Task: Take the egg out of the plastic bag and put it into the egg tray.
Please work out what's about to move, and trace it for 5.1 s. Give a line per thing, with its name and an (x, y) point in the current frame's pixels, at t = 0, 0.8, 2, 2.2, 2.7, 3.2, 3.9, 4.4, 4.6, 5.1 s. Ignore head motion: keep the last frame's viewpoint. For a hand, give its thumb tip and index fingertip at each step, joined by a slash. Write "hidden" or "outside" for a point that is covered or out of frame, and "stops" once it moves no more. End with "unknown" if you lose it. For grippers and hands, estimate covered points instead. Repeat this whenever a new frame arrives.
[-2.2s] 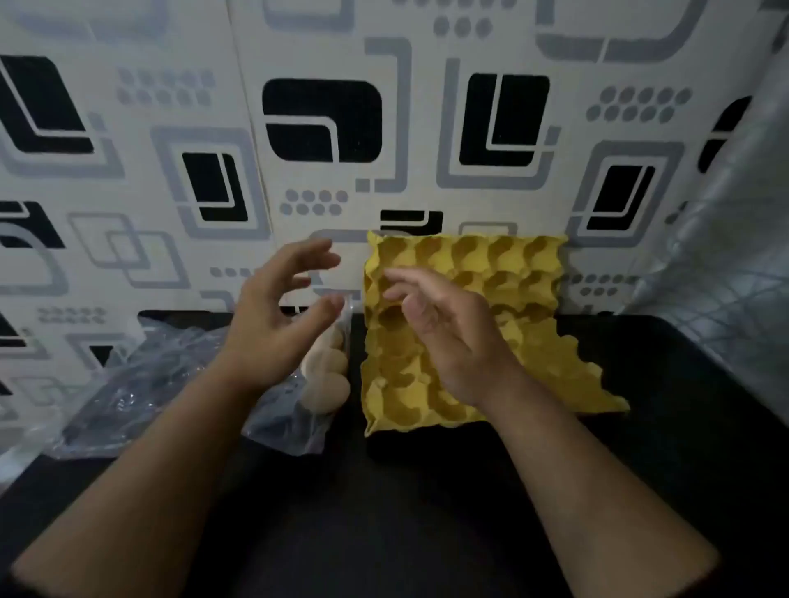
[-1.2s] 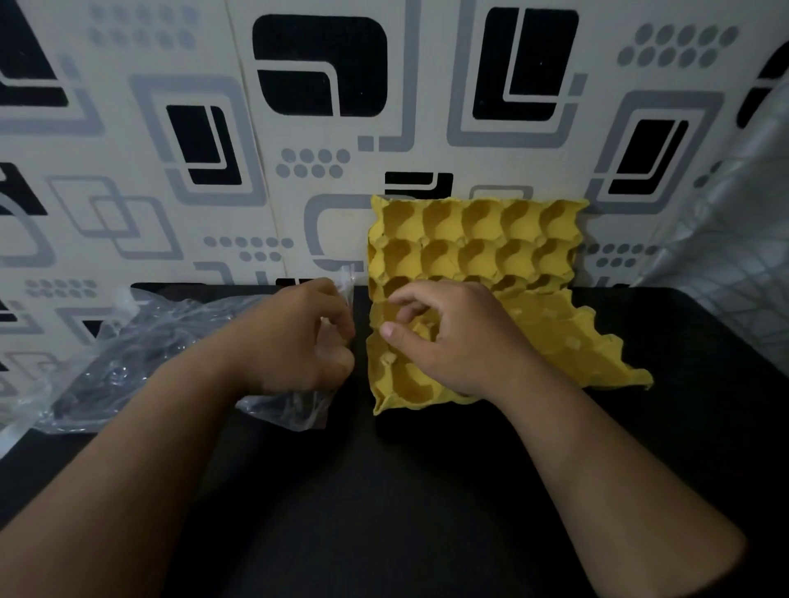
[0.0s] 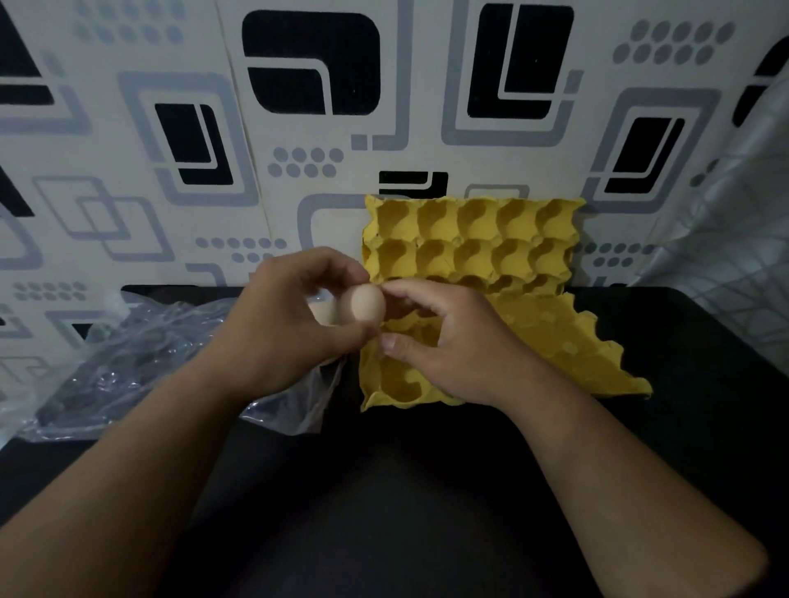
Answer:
pale egg: (362, 305) (412, 362) (404, 378) stops
pale egg: (323, 337) (323, 337) (323, 337) (323, 337) (329, 343) (330, 341) (350, 333) (402, 320) (403, 316) (402, 323)
left hand: (377, 328)/(369, 288) (419, 396)/(426, 338) (394, 339)/(374, 322) (354, 335)/(341, 325) (336, 362)/(352, 326) (332, 357)/(336, 329) (355, 349)/(344, 306) (410, 341)/(402, 296) (411, 338)/(401, 292) (408, 332)/(402, 295)
right hand: (379, 339)/(372, 292) (412, 395)/(417, 349) (405, 369)/(401, 339) (406, 355)/(399, 333) (402, 357)/(398, 336) (400, 360)/(398, 337) (399, 359)/(399, 334) (406, 338)/(401, 310) (409, 328)/(404, 299) (409, 331)/(404, 298)

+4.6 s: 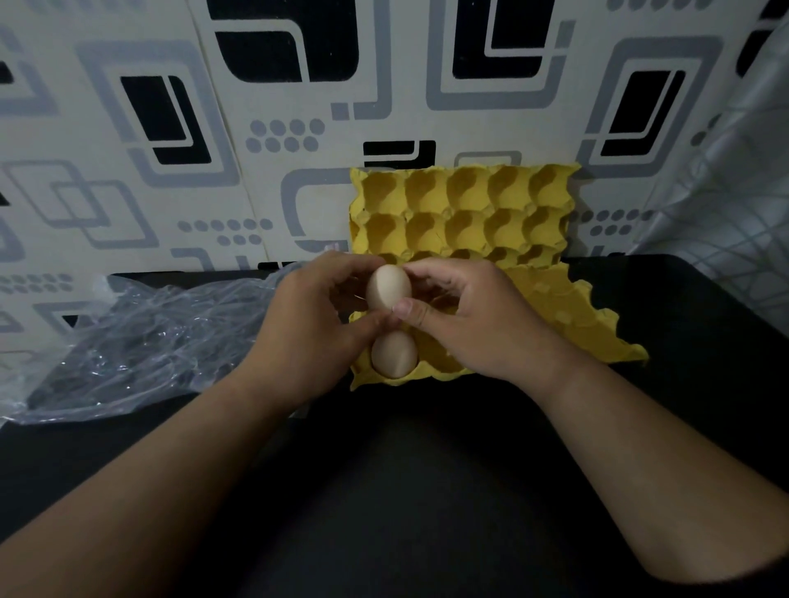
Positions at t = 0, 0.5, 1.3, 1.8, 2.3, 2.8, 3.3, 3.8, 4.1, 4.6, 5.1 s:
pale egg: (388, 289) (390, 297) (390, 314) stops
pale egg: (307, 293) (307, 293) (307, 293) (307, 293) (316, 296) (321, 298) (348, 270) (372, 252) (373, 252) (380, 268) (384, 276)
left hand: (400, 312)/(387, 265) (397, 307)/(390, 269) (393, 312)/(386, 285) (332, 286)/(338, 282) (311, 295)/(322, 299) (324, 313)/(315, 286) (362, 289)/(347, 251) (378, 269)/(372, 229) (378, 267)/(364, 224) (381, 277)/(386, 261) (379, 280)/(383, 274)
right hand: (397, 303)/(392, 273) (398, 306)/(393, 272) (399, 315)/(399, 292) (402, 302)/(394, 282) (398, 303)/(392, 280) (398, 302)/(392, 277) (401, 298)/(395, 271) (403, 282)/(399, 236) (404, 284)/(396, 235) (411, 292)/(400, 250) (415, 297)/(402, 257)

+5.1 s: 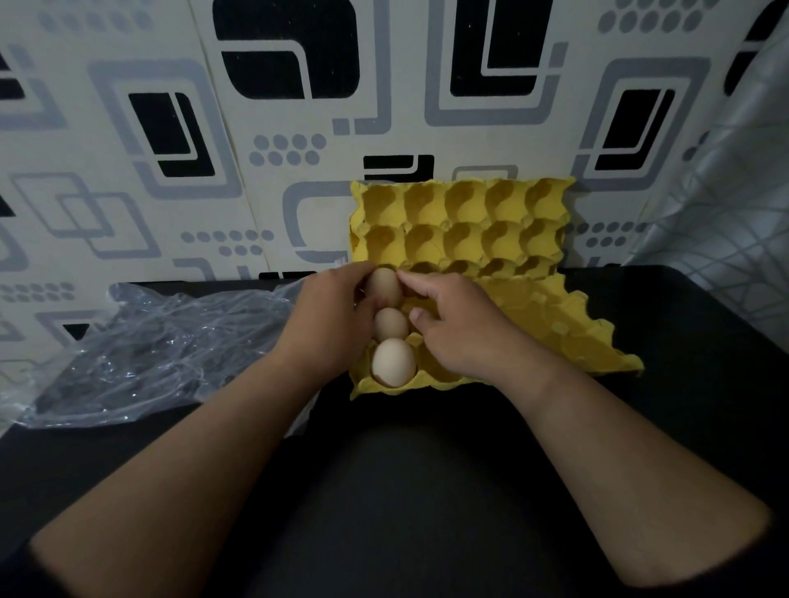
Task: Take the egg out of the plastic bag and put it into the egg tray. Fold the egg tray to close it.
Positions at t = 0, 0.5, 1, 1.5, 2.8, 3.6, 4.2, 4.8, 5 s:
yellow egg tray: (469, 284) (469, 284) (469, 284) (469, 284) (469, 284) (469, 291) (489, 295) (495, 325) (494, 325)
pale egg: (383, 287) (386, 293) (386, 295) (389, 295) (405, 295) (405, 295) (405, 295) hidden hidden
left hand: (378, 291)/(382, 284) (372, 293)/(374, 288) (374, 291)/(377, 284) (369, 291)/(372, 298) (402, 221)/(354, 173) (393, 220)/(374, 170) (385, 234)/(391, 216) (375, 329)/(371, 317) (400, 353)/(385, 315)
right hand: (413, 308)/(400, 268) (421, 315)/(402, 292) (426, 318)/(400, 277) (428, 317)/(395, 275) (470, 240)/(476, 192) (459, 254)/(467, 206) (495, 223)/(475, 244) (591, 266)/(573, 292) (591, 277)/(571, 318)

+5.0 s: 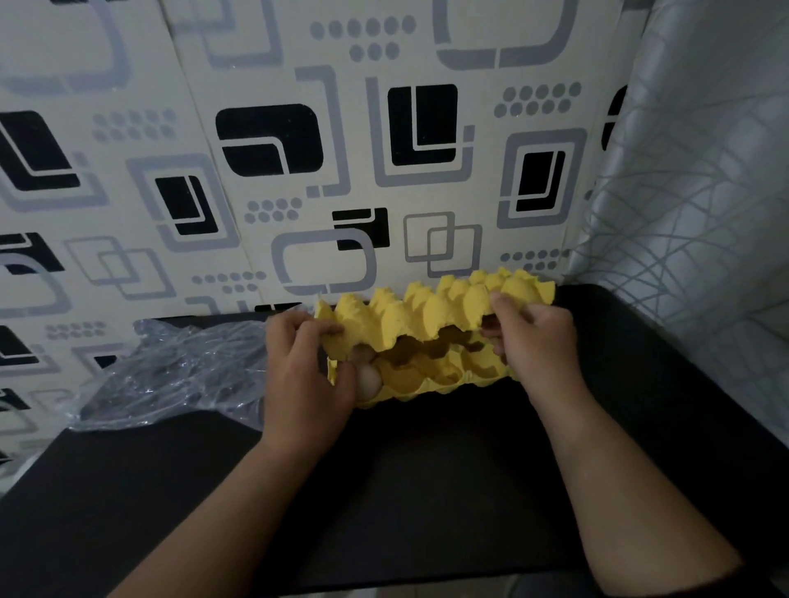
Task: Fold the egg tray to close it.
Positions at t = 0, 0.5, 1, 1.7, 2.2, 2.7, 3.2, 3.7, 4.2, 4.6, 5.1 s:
yellow egg tray: (429, 335) (428, 333) (422, 321) (411, 320) (408, 320) (405, 319) (406, 319) (405, 316) (404, 316) (403, 315) (400, 307)
pale egg: (364, 382) (364, 382) (364, 382) (364, 382) (364, 382) (364, 382) (364, 382) (364, 382) (364, 382) (364, 382) (329, 345)
left hand: (349, 357)/(338, 330) (409, 397)/(345, 309) (400, 393)/(341, 313) (376, 372)/(329, 310) (367, 375)/(325, 314) (366, 352)/(320, 312) (364, 357)/(319, 316) (363, 355)/(321, 316) (359, 353)/(318, 315) (368, 362)/(315, 312) (361, 347)/(311, 294)
right hand: (495, 295)/(488, 327) (504, 301)/(488, 331) (483, 305)/(487, 334) (513, 297)/(500, 299) (524, 312)/(521, 325) (520, 310)/(505, 315) (507, 305)/(503, 316) (508, 305)/(500, 328) (504, 308)/(494, 321) (464, 314)/(492, 303) (448, 340)/(488, 298)

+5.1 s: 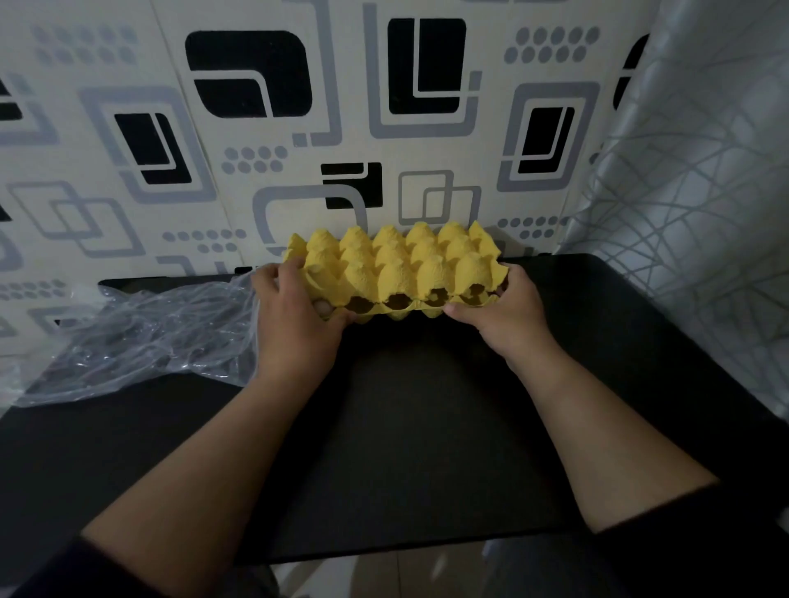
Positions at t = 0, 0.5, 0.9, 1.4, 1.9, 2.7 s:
left hand: (351, 312)/(298, 254) (346, 308)/(300, 257) (341, 305)/(298, 256) (340, 304)/(297, 256) (336, 303)/(296, 257) (313, 296)/(289, 260)
right hand: (443, 307)/(485, 264) (453, 301)/(481, 284) (459, 293)/(479, 279) (477, 281)/(477, 289) stops

